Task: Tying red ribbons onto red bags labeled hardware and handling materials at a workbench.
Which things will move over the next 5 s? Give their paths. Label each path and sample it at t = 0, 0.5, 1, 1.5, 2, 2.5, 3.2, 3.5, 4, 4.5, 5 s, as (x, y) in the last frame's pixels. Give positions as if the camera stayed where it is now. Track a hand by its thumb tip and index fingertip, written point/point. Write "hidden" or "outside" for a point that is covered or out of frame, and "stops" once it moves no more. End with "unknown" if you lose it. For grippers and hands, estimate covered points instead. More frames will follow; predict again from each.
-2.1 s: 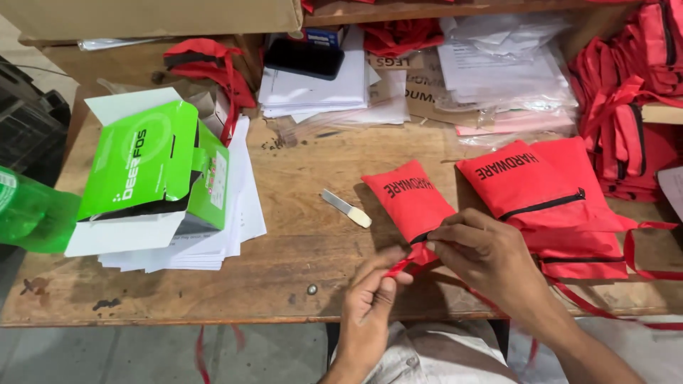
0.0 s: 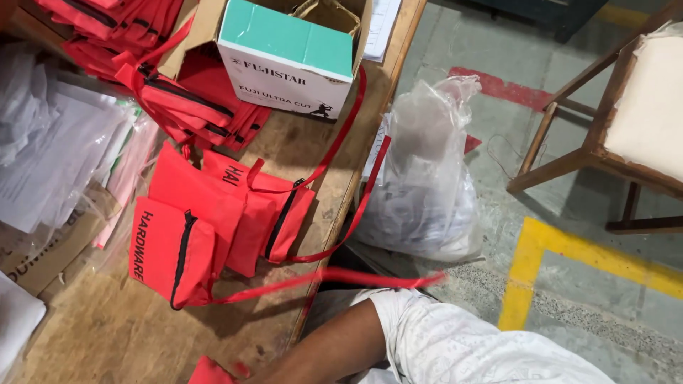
length of red ribbon: hidden hidden (327, 373) outside outside outside outside outside outside outside outside

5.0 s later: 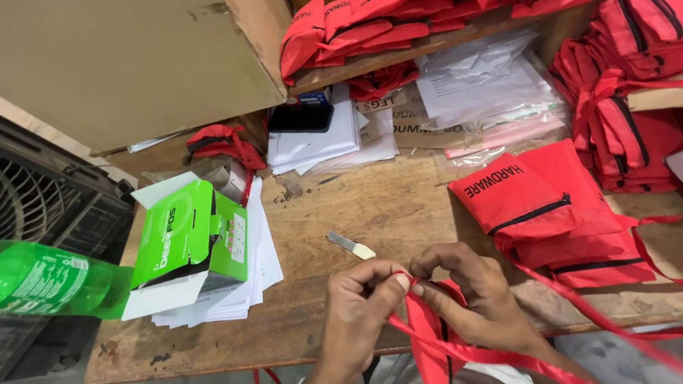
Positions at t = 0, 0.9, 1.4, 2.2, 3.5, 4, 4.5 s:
red HARDWARE zip pouch: (435, 331) (461, 355) (456, 334) (461, 352) (393, 135) (377, 165) (377, 165)
length of red ribbon: (459, 350) (463, 277) (469, 293) (449, 336) (410, 227) (380, 308) (340, 338)
left hand: (404, 276)/(408, 280) (412, 285)/(422, 284) (398, 274)/(409, 277) (418, 288)/(428, 284) (380, 323)/(392, 310) (376, 365)/(393, 364) outside
right hand: (420, 288)/(421, 263) (430, 292)/(440, 271) (480, 318)/(492, 305) (438, 290)/(442, 278) (419, 134)/(412, 118) (359, 244)/(349, 233) (363, 267)/(370, 252)

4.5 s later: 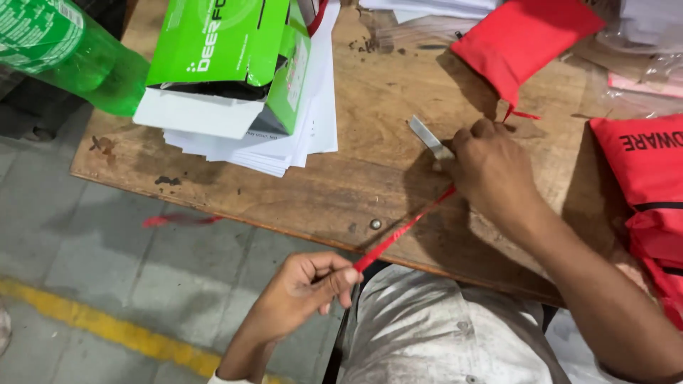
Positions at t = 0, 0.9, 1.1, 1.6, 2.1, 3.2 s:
length of red ribbon: (400, 231) (480, 234) (513, 242) (547, 246) (610, 254) (565, 133)
small knife with cream handle: (432, 142) hidden hidden (526, 367) hidden (437, 186)
left hand: (352, 271)/(355, 282) (415, 371)/(417, 362) (426, 381)/(433, 373) (503, 339)/(524, 264) outside (310, 288)/(314, 286)
right hand: (441, 163)/(456, 148) (547, 324)/(522, 307) (499, 346)/(506, 329) outside/(535, 361) outside (456, 217)/(450, 205)

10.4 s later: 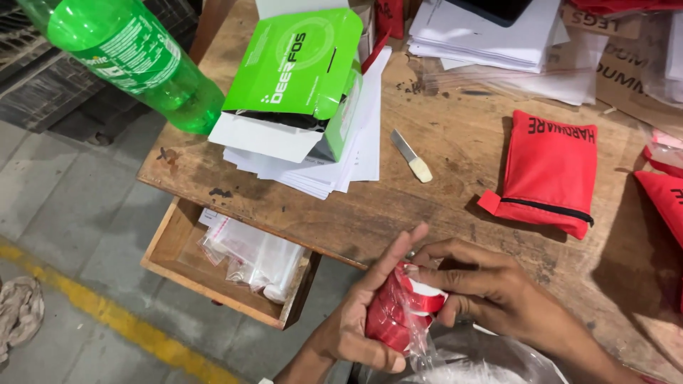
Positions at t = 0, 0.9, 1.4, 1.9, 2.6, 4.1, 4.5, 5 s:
wooden drawer: (232, 261) (232, 261) (232, 261) (242, 238) hidden (266, 230) (266, 229) (240, 250)
plastic pack of red ribbon rolls: (397, 315) (197, 253) (180, 233) stops
red ribbon roll with white core: (423, 288) hidden hidden (439, 246) (451, 249) (249, 245) (260, 232) (234, 284)
left hand: (406, 368)/(407, 234) (216, 260)/(206, 217) (210, 255)/(167, 280) (190, 228)/(204, 194) (447, 254)/(454, 237) (253, 251)/(237, 224) (254, 246)/(255, 220) (223, 288)/(234, 278)

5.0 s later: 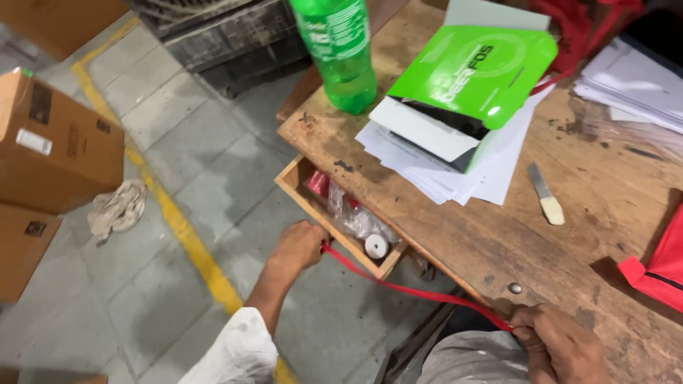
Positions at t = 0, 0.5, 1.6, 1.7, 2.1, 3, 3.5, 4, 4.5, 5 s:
red HARDWARE zip pouch: (660, 267) (660, 267) (660, 267) (660, 267) (660, 267) (660, 267) (681, 264) outside (608, 283) (595, 278)
wooden drawer: (341, 219) (338, 222) (348, 220) (359, 211) hidden hidden hidden hidden hidden hidden
red ribbon roll with white core: (322, 245) (361, 241) (383, 246) hidden hidden hidden hidden hidden hidden hidden
left hand: (315, 245)/(326, 240) (355, 232)/(362, 220) (362, 239)/(327, 218) (370, 221)/(342, 203) (436, 239)/(415, 215) (628, 334)/(634, 339) (664, 280)/(663, 253) outside outside/(680, 374) (646, 371)/(657, 368)
right hand: (520, 321)/(523, 319) (543, 331)/(545, 322) (548, 341)/(550, 343) (542, 344)/(547, 346) (592, 349)/(598, 344) (642, 352)/(630, 328) outside outside outside outside

